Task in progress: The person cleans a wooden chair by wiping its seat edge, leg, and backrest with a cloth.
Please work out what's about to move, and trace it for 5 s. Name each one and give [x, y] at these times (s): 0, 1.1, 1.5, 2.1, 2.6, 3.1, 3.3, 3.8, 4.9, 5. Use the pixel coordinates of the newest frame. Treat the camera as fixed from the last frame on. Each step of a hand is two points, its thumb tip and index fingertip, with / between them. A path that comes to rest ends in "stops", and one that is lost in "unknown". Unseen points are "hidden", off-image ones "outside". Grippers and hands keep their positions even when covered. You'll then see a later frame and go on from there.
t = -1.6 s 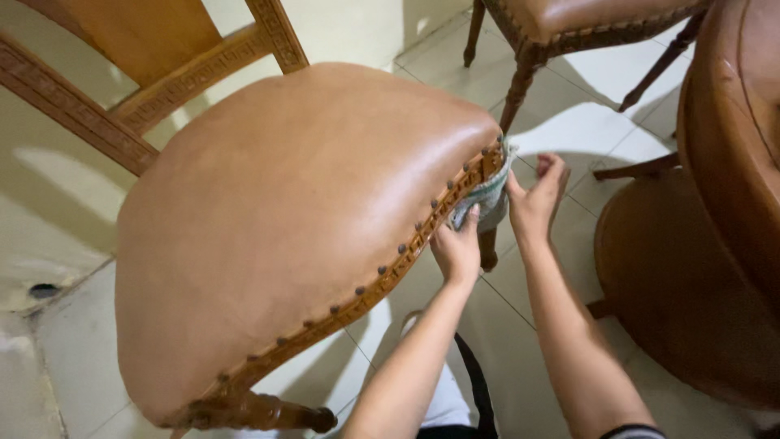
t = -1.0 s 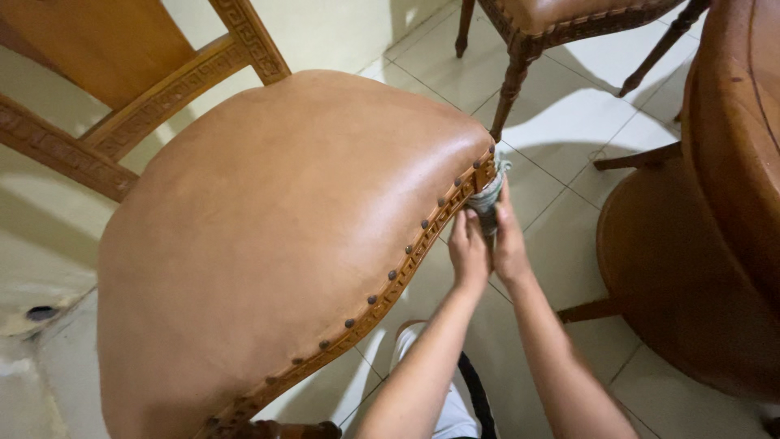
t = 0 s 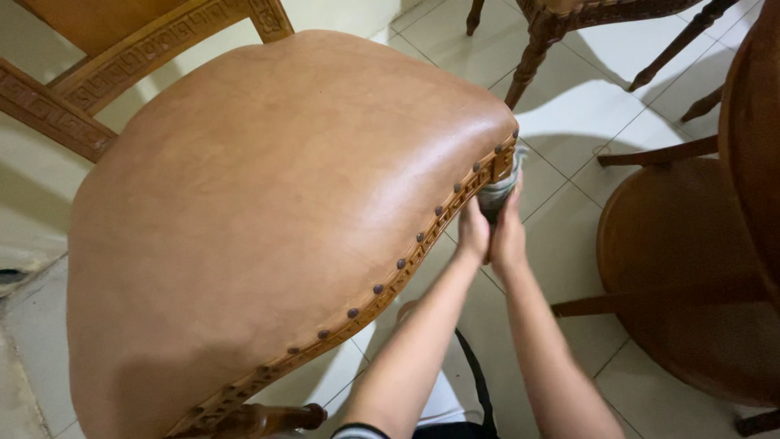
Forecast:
grey and green checked cloth: [497, 193] [496, 195] [494, 208] [492, 210] [481, 233] [478, 238] [485, 237] [491, 248] [488, 261] [490, 266]
left hand: [473, 189]/[500, 184] [468, 182]/[482, 170] [476, 216]/[471, 200] [462, 203]/[472, 189] [471, 236]/[471, 227] [476, 246]/[485, 246] [457, 227]/[468, 227] [474, 251]/[487, 245] [472, 261]/[488, 259] [472, 273]/[482, 280]
right hand: [518, 197]/[505, 178] [516, 202]/[503, 180] [540, 173]/[498, 163] [524, 200]/[494, 192] [519, 204]/[487, 207] [508, 211]/[479, 211] [507, 239]/[487, 234] [530, 226]/[501, 222] [506, 253]/[485, 249] [503, 267]/[481, 263]

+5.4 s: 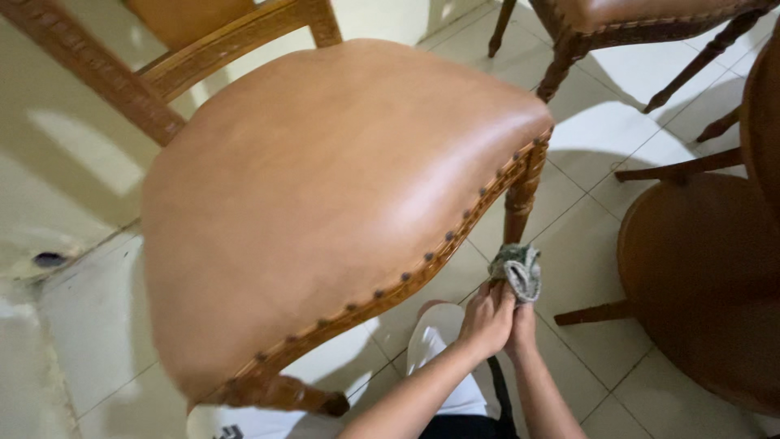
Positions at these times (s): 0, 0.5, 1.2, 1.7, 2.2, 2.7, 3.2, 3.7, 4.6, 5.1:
grey and green checked cloth: [517, 271] [472, 336] outside outside outside outside hidden outside outside outside
left hand: [510, 288]/[508, 282] [453, 416]/[422, 338] outside outside outside/[147, 413] outside unknown
right hand: [520, 287]/[505, 279] [482, 356]/[465, 310] outside/[289, 382] outside outside/[294, 423] outside unknown

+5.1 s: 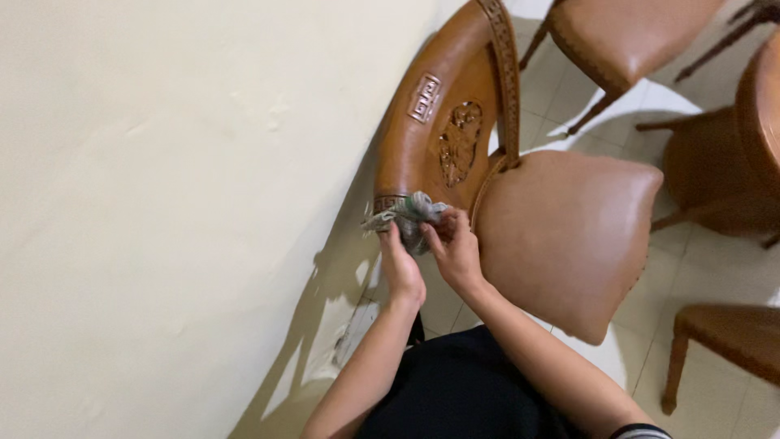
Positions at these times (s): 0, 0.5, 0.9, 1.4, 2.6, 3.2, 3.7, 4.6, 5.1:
grey and green checked cloth: [408, 218] [418, 220] [409, 212] [429, 222] [457, 242] [468, 250] [451, 240] [475, 259] [433, 225]
left hand: [389, 227]/[386, 216] [358, 201]/[396, 194] [396, 235]/[401, 234] [414, 236]/[418, 233] [445, 257]/[442, 250] [453, 263]/[448, 256] [439, 255]/[435, 250] [461, 274]/[456, 266] [416, 256]/[409, 247]
right hand: [426, 227]/[442, 213] [420, 244]/[416, 231] [409, 229]/[406, 230] [426, 241]/[421, 240] [451, 261]/[446, 257] [459, 264]/[460, 263] [446, 263]/[442, 256] [466, 276]/[467, 276] [428, 255]/[429, 246]

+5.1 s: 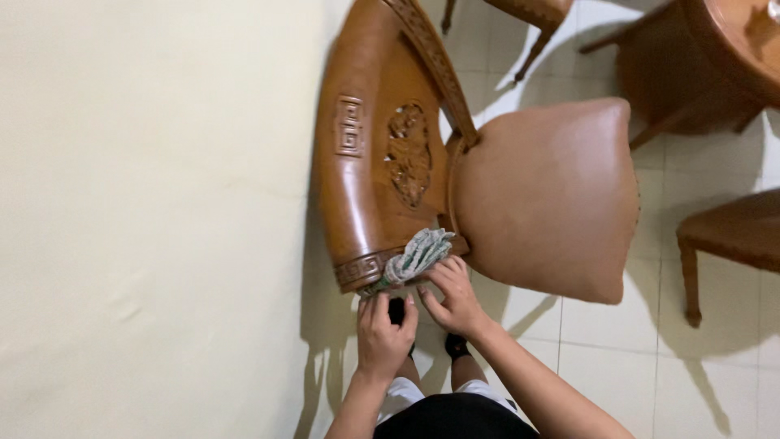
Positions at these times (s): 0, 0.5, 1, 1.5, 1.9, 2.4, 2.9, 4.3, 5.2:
grey and green checked cloth: [414, 259] [356, 265] [375, 251] [414, 238] [439, 237] [447, 237] [441, 243] [352, 236] [369, 91]
left hand: [410, 301]/[399, 294] [348, 286]/[327, 261] [383, 274]/[375, 241] [430, 269]/[420, 234] [455, 281]/[453, 242] [466, 265]/[460, 238] [461, 283]/[453, 252] [372, 275]/[341, 245] [413, 128]/[357, 88]
right hand: [422, 290]/[419, 280] [370, 267]/[370, 251] [395, 275]/[385, 240] [437, 261]/[423, 235] [443, 252]/[445, 238] [451, 255]/[455, 239] [450, 264]/[448, 242] [375, 268]/[362, 233] [374, 134]/[367, 96]

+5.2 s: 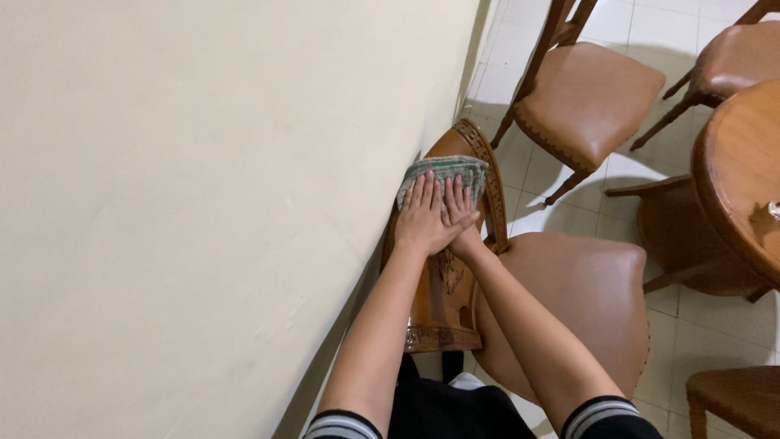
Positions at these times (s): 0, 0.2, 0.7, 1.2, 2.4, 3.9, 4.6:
grey and green checked cloth: [442, 182] [450, 164] [453, 141] [439, 167] [394, 257] [460, 157] [469, 156]
left hand: [473, 220]/[435, 177] [478, 202]/[441, 157] [477, 169]/[451, 131] [451, 199]/[424, 165] [412, 312]/[390, 275] [451, 170]/[473, 153] [467, 169]/[474, 139]
right hand: [435, 212]/[438, 183] [445, 192]/[447, 164] [449, 164]/[455, 130] [426, 191]/[432, 161] [391, 267]/[392, 236] [467, 187]/[480, 163] [471, 176]/[479, 160]

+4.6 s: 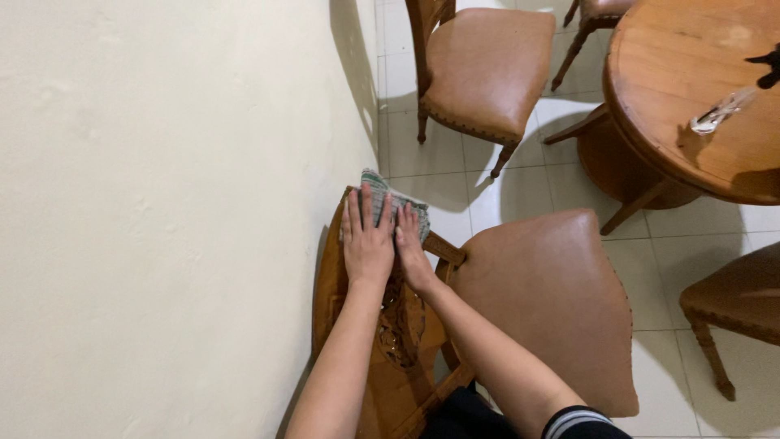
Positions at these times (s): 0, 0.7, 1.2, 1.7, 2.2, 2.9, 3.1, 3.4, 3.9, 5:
grey and green checked cloth: [388, 210] [416, 226] [440, 245] [448, 249] [435, 239] [368, 219] [363, 225] [361, 225] [372, 268] [369, 287]
left hand: [391, 226]/[386, 192] [412, 254]/[431, 215] [443, 272]/[444, 247] [445, 277]/[448, 253] [427, 272]/[434, 243] [374, 256]/[343, 211] [363, 253]/[340, 223] [364, 265]/[342, 237] [378, 328]/[363, 318] [385, 336]/[372, 304]
right hand: [399, 232]/[402, 205] [421, 245]/[431, 222] [435, 266]/[442, 245] [451, 256]/[460, 243] [439, 254]/[446, 238] [380, 227]/[386, 206] [372, 235]/[381, 210] [375, 235]/[377, 211] [374, 280]/[365, 262] [363, 284]/[367, 251]

